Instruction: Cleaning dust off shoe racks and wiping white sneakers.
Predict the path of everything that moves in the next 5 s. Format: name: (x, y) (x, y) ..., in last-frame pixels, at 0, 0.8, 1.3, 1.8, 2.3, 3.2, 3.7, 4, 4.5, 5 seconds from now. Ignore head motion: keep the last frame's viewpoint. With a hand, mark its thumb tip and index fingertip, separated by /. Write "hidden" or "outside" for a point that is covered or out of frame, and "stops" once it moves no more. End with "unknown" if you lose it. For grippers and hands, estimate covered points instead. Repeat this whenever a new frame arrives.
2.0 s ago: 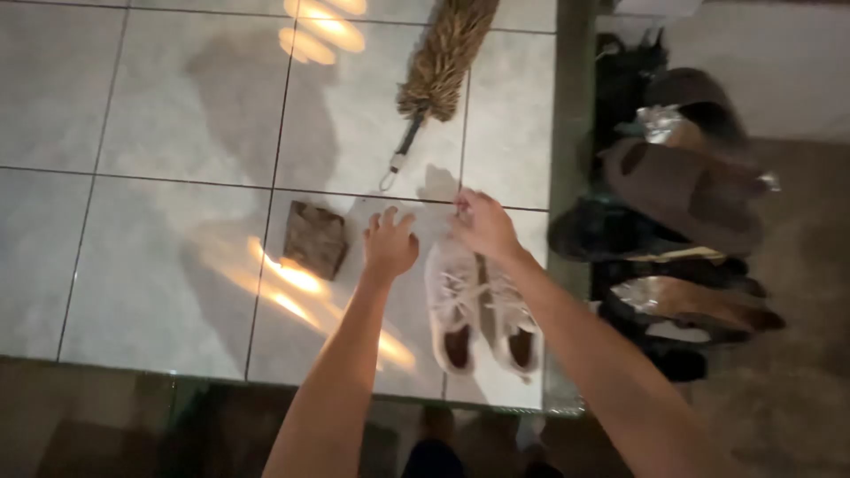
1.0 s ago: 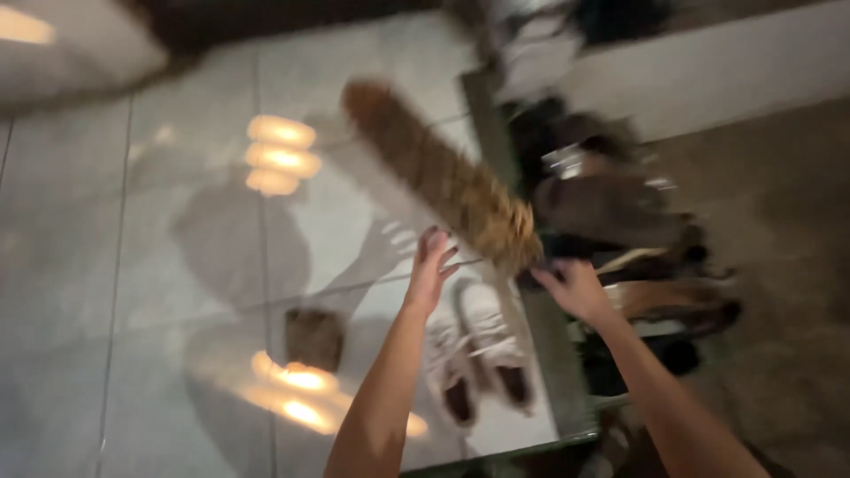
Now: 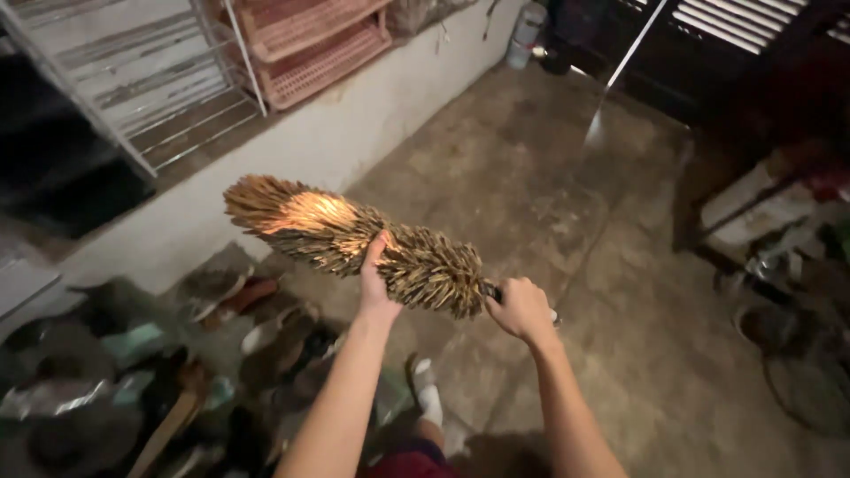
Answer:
brown fluffy duster: (379, 252) (370, 27) outside outside outside outside outside outside outside outside
left hand: (381, 238)/(396, 231) (371, 29)/(373, 39) outside outside outside outside outside outside outside outside
right hand: (488, 299)/(499, 299) (452, 77)/(445, 67) outside outside outside outside outside outside outside outside

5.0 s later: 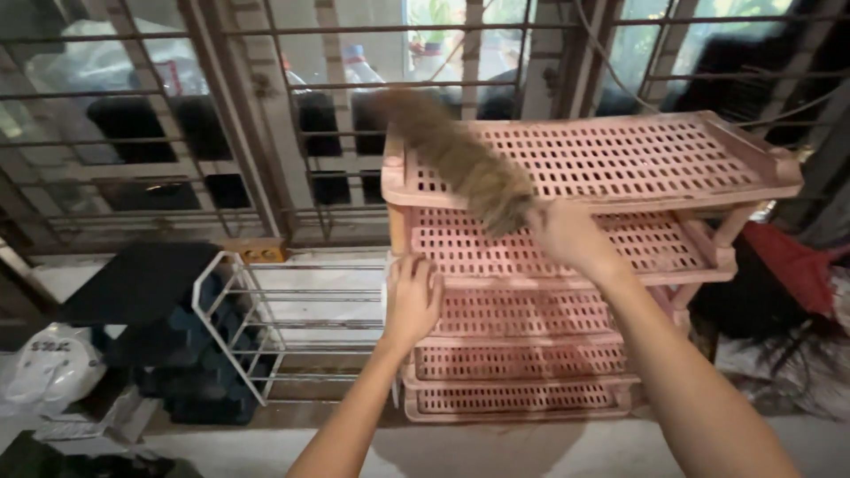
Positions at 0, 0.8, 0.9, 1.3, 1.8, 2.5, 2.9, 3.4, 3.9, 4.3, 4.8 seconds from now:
brown fluffy duster: (462, 166) (451, 300) (446, 310) (645, 261) (567, 270) (472, 264) (436, 265) (432, 263) (531, 236) (716, 231) (476, 230)
left hand: (439, 282)/(433, 266) (502, 310)/(508, 299) (493, 300)/(511, 306) (554, 324)/(556, 315) (583, 332)/(587, 333) (512, 318)/(515, 315) (460, 300)/(464, 305) (454, 297)/(463, 301) (548, 257)/(552, 271) (728, 264)/(732, 276) (490, 250)/(499, 253)
right hand: (530, 212)/(531, 216) (582, 361)/(581, 337) (579, 377)/(582, 364) (663, 323)/(665, 331) (662, 330)/(655, 319) (530, 331)/(529, 342) (466, 324)/(463, 346) (463, 313)/(456, 345) (556, 286)/(572, 318) (735, 279)/(738, 305) (502, 274)/(498, 297)

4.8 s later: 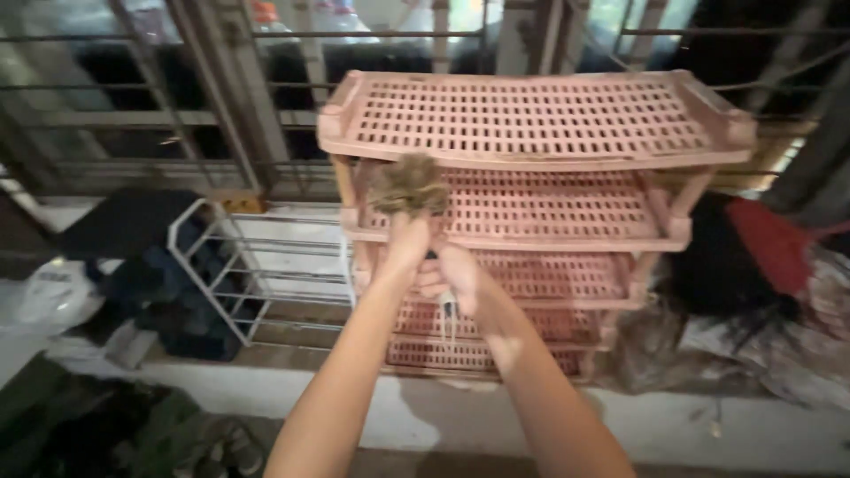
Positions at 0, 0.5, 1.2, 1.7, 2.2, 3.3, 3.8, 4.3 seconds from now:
brown fluffy duster: (410, 190) (562, 196) (638, 233) (621, 286) (600, 328) (568, 304) (409, 302) (392, 319)
left hand: (427, 211)/(440, 214) (575, 217)/(581, 233) (645, 291)/(644, 299) (671, 390)/(659, 401) (656, 401)/(658, 410) (453, 387)/(450, 378) (391, 392)/(388, 385) (404, 399)/(409, 404)
right hand: (429, 233)/(420, 254) (575, 241)/(580, 266) (648, 307)/(654, 330) (669, 416)/(649, 423) (657, 418)/(663, 432) (542, 371)/(550, 374) (467, 353)/(470, 363) (395, 448)/(388, 418)

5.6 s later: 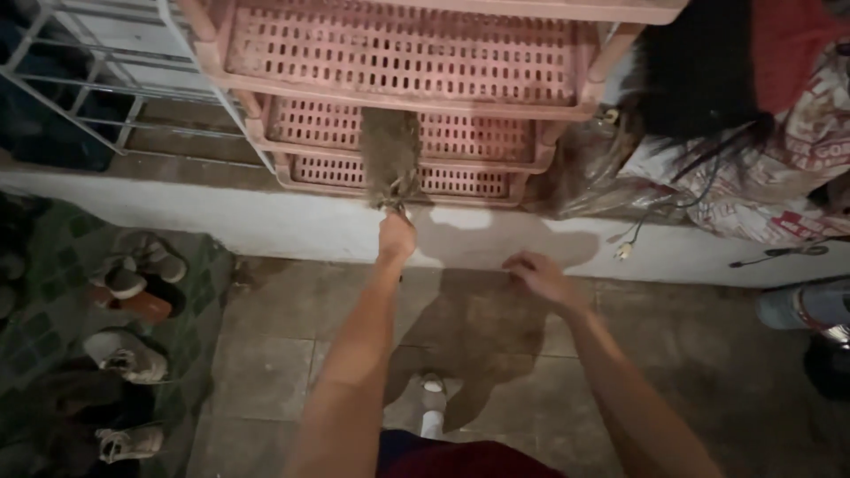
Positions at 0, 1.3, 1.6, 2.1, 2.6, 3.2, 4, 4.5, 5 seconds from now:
brown fluffy duster: (390, 162) (361, 158) (350, 155) (539, 188) (491, 255) (455, 216) (348, 185) (512, 209) (344, 206)
left hand: (403, 213)/(397, 214) (388, 242)/(401, 245) (383, 241)/(395, 246) (521, 296)/(521, 297) (430, 361)/(434, 360) (435, 290)/(432, 283) (382, 253)/(386, 250) (500, 276)/(497, 283) (365, 290)/(366, 290)
right hand: (512, 264)/(505, 266) (368, 213)/(369, 214) (358, 205)/(361, 210) (512, 254)/(514, 260) (443, 314)/(442, 331) (434, 247)/(432, 259) (357, 224)/(362, 231) (495, 238)/(500, 252) (350, 262)/(349, 261)

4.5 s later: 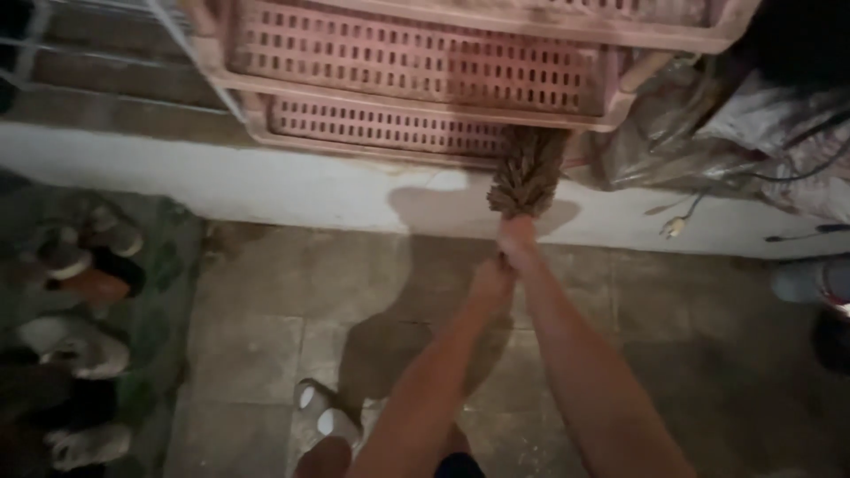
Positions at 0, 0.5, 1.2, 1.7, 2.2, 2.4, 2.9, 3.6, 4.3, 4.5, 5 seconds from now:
brown fluffy duster: (527, 175) (312, 169) (71, 238) outside hidden outside hidden hidden outside outside (809, 12)
left hand: (510, 260)/(504, 266) (342, 279)/(344, 277) (226, 376)/(243, 368) (166, 85)/(226, 88) outside outside unknown
right hand: (505, 211)/(508, 228) (323, 242)/(322, 240) (142, 334)/(171, 346) (260, 135)/(274, 100) outside unknown

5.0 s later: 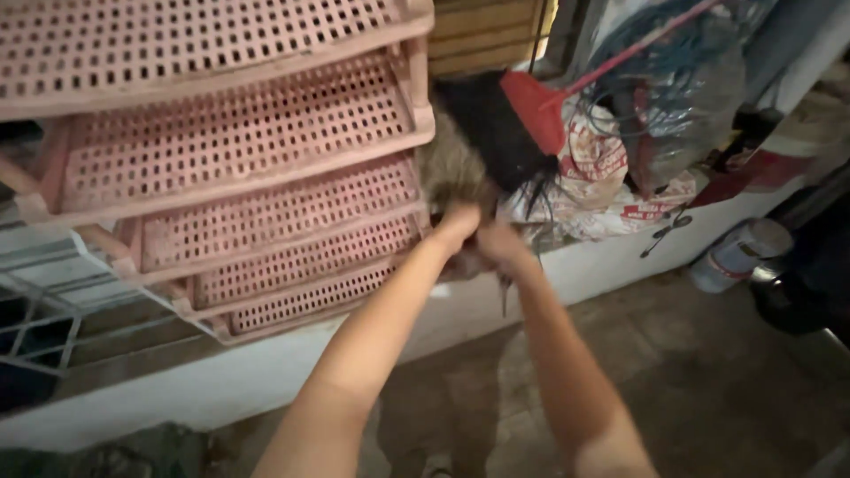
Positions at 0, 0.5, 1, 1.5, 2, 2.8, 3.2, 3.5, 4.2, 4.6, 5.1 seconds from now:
brown fluffy duster: (454, 170) (449, 256) (445, 279) (245, 358) outside outside outside outside (61, 324) (58, 334) (110, 315)
left hand: (478, 192)/(476, 197) (466, 288)/(471, 293) (473, 359)/(470, 361) (335, 401)/(345, 402) (37, 476)/(59, 465) (30, 354)/(57, 349) (16, 357)/(46, 350) outside/(10, 379) (1, 342)/(3, 334) (40, 332)/(42, 323) (20, 359)/(13, 333)
right hand: (475, 225)/(472, 234) (458, 293)/(462, 305) (478, 369)/(470, 392) (344, 417)/(347, 424) outside (26, 372)/(17, 394) outside outside (79, 401)/(105, 404) (86, 399)/(109, 403) (93, 397)/(108, 408)

